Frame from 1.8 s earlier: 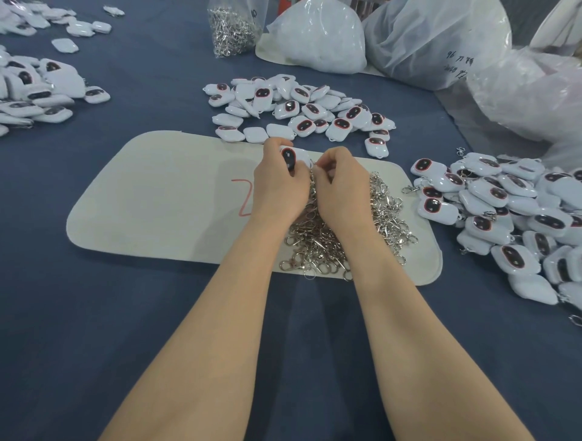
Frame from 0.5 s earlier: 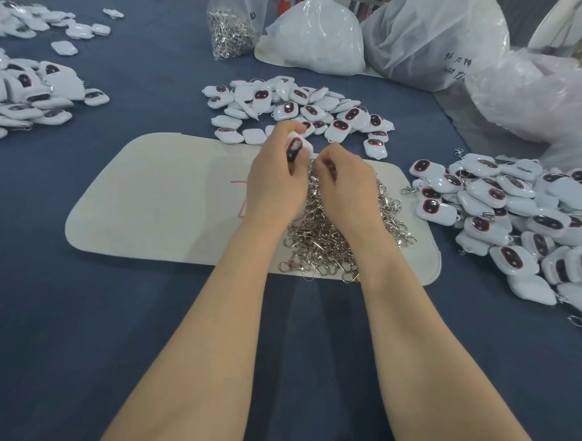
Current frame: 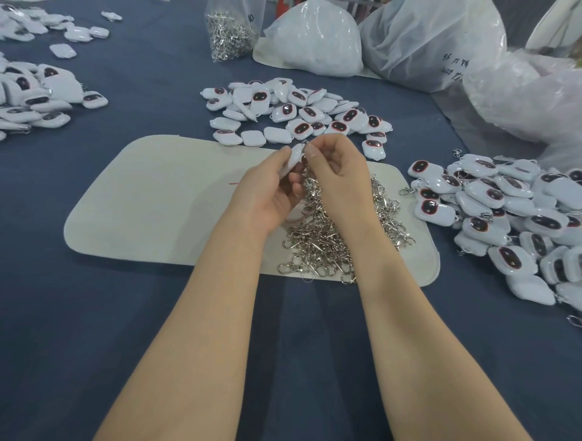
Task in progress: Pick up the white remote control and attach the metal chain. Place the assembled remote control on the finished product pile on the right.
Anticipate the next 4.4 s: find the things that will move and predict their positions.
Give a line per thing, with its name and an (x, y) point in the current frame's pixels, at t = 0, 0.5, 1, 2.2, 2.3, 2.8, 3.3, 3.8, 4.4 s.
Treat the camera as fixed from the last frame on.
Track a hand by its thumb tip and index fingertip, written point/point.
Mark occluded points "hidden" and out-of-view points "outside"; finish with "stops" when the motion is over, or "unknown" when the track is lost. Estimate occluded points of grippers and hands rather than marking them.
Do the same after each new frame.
white remote control fob: (293, 159) (299, 152) (291, 158) (366, 125) (441, 149) (446, 198) stops
white remote control fob: (374, 150) (374, 150) (374, 150) (374, 150) (374, 150) (376, 144) (362, 150) (352, 145) (353, 138)
metal keychain clasp: (306, 155) (314, 167) (302, 162) (331, 149) (403, 117) hidden hidden hidden hidden
left hand: (291, 150)/(301, 155) (303, 147)/(298, 130) (285, 150)/(291, 156) (290, 133)/(286, 131) (287, 134)/(286, 136) (275, 154)/(280, 145) (275, 156)/(282, 146) (279, 156)/(286, 147) (278, 155)/(287, 146)
right hand: (306, 150)/(307, 149) (307, 166)/(310, 177) (302, 157)/(300, 154) (363, 133)/(353, 143) (411, 130)/(397, 132) (354, 151)/(358, 140) (359, 157)/(363, 148) (348, 157)/(343, 151) (351, 144)/(345, 148)

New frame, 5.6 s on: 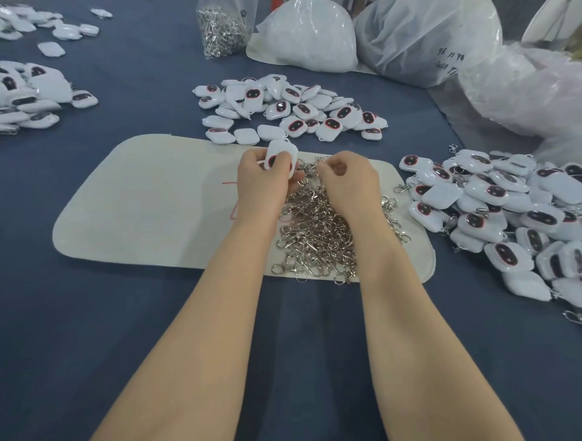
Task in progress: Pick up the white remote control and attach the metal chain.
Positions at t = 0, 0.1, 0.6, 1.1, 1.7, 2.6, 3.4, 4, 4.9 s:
metal keychain clasp: (318, 164) (325, 152) (308, 150) (306, 154) (297, 158) stops
left hand: (283, 157)/(277, 151) (285, 157)/(276, 153) (306, 147)/(302, 150) (291, 155)/(299, 159) (287, 154)/(293, 151) (294, 152)/(297, 156) (296, 155)/(300, 157) (290, 154)/(297, 156) (290, 153)/(297, 156)
right hand: (319, 160)/(320, 167) (326, 150)/(325, 157) (312, 152)/(308, 149) (321, 151)/(306, 145) (302, 162)/(294, 155) (305, 151)/(300, 155) (308, 150)/(304, 151) (316, 156)/(304, 151) (302, 153)/(301, 154)

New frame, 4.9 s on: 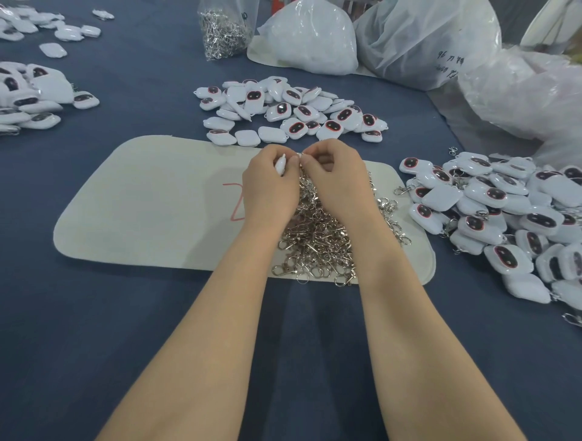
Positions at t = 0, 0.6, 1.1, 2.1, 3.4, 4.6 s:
metal keychain clasp: (300, 158) (300, 159) (302, 160) (300, 162) (307, 167) (309, 166)
left hand: (291, 155)/(297, 157) (290, 155)/(294, 157) (292, 155)/(293, 158) (291, 161)/(297, 167) (297, 170)/(297, 162) (299, 162)/(296, 166)
right hand: (303, 155)/(302, 156) (308, 158)/(299, 156) (307, 157)/(304, 156) (306, 161)/(304, 156) (317, 165)/(319, 161) (314, 168)/(315, 162)

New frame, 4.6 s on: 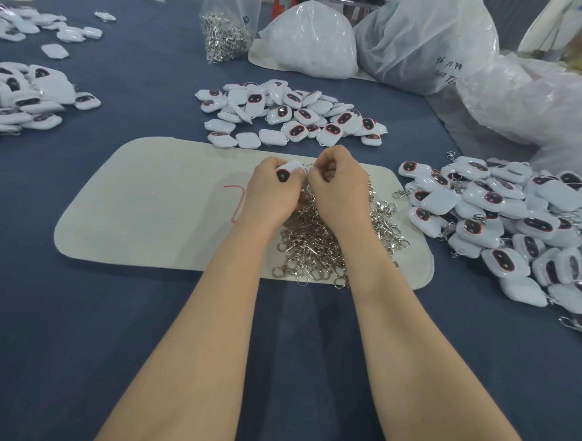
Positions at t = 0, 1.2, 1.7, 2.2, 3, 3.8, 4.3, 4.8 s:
white remote control fob: (288, 172) (287, 167) (280, 160) (281, 163) (278, 156) (276, 157) (277, 164) (268, 167)
metal keychain clasp: (308, 169) (299, 156) (300, 168) (295, 160) (300, 166) (300, 171) (291, 166) (283, 166)
left hand: (299, 165)/(296, 169) (290, 164)/(295, 169) (291, 153)/(282, 155) (276, 151)/(283, 159) (285, 142)/(281, 148) (281, 141)/(275, 152) (271, 155)/(283, 160) (278, 161)/(278, 162)
right hand: (314, 171)/(315, 165) (302, 151)/(300, 154) (302, 165)/(306, 171) (297, 161)/(294, 157) (301, 162)/(300, 166) (296, 171)/(297, 180) (288, 165)/(291, 164) (282, 166)/(280, 157)

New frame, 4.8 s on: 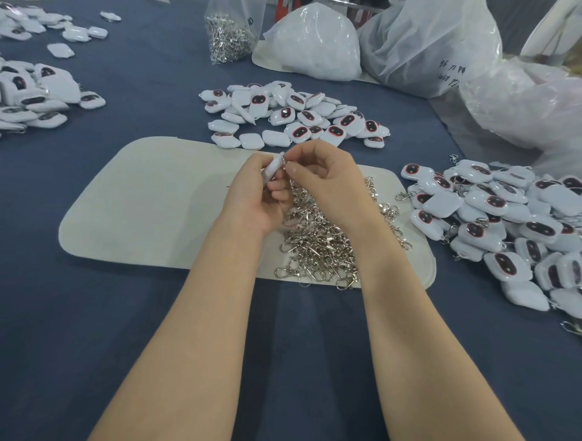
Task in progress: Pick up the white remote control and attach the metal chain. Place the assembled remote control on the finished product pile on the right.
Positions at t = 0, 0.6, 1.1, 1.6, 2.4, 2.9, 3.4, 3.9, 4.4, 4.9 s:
white remote control fob: (273, 168) (277, 164) (284, 163) (287, 165) hidden hidden hidden hidden hidden hidden
white remote control fob: (276, 138) (276, 138) (276, 138) (276, 138) (276, 138) (269, 136) (276, 131) (297, 161) (277, 162) (285, 167)
metal keychain clasp: (287, 167) (288, 176) (314, 188) (299, 171) hidden hidden hidden hidden hidden hidden
metal keychain clasp: hidden hidden hidden hidden hidden hidden hidden hidden (319, 178) (323, 163)
left hand: (282, 162)/(283, 164) (268, 160)/(273, 166) (287, 144)/(290, 151) (279, 146)/(283, 152) (247, 160)/(252, 157) (252, 162)/(258, 158) (276, 150)/(264, 143) (306, 159)/(289, 151) (277, 155)/(264, 155) (290, 154)/(277, 159)
right hand: (287, 167)/(285, 158) (289, 156)/(288, 163) (301, 179)/(302, 185) (295, 164)/(302, 190) (309, 144)/(308, 128) (272, 147)/(269, 129) (284, 109)/(284, 117) (324, 163)/(327, 167) (320, 173)/(321, 177) (331, 153)/(329, 154)

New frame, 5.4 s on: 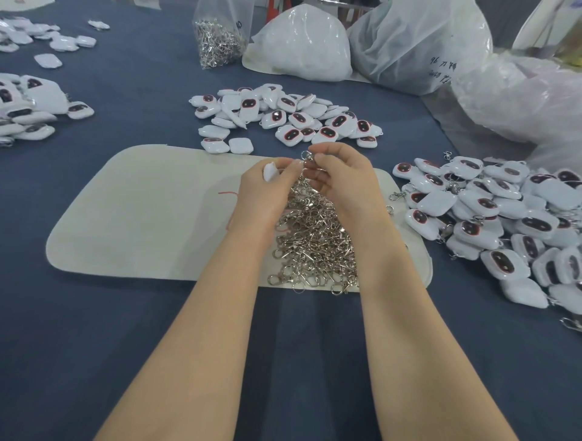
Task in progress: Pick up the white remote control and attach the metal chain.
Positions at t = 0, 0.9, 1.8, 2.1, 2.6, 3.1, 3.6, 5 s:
white remote control fob: (270, 171) (264, 169) (268, 171) (265, 170) (271, 171) (270, 172) (272, 174) (282, 174)
metal keychain clasp: (306, 158) (287, 163) (290, 163) (289, 163) (292, 163) (291, 164) (290, 168) (304, 168)
left hand: (301, 163)/(299, 161) (280, 167)/(282, 162) (280, 162)/(288, 165) (278, 159)/(284, 161) (283, 162)/(290, 164) (282, 164)/(288, 167) (278, 165)/(284, 168) (291, 170)/(283, 161)
right hand: (315, 158)/(309, 151) (292, 167)/(287, 162) (293, 163)/(292, 161) (294, 164)/(293, 162) (298, 163)/(294, 159) (295, 165)/(296, 161) (293, 171)/(294, 168) (310, 168)/(309, 168)

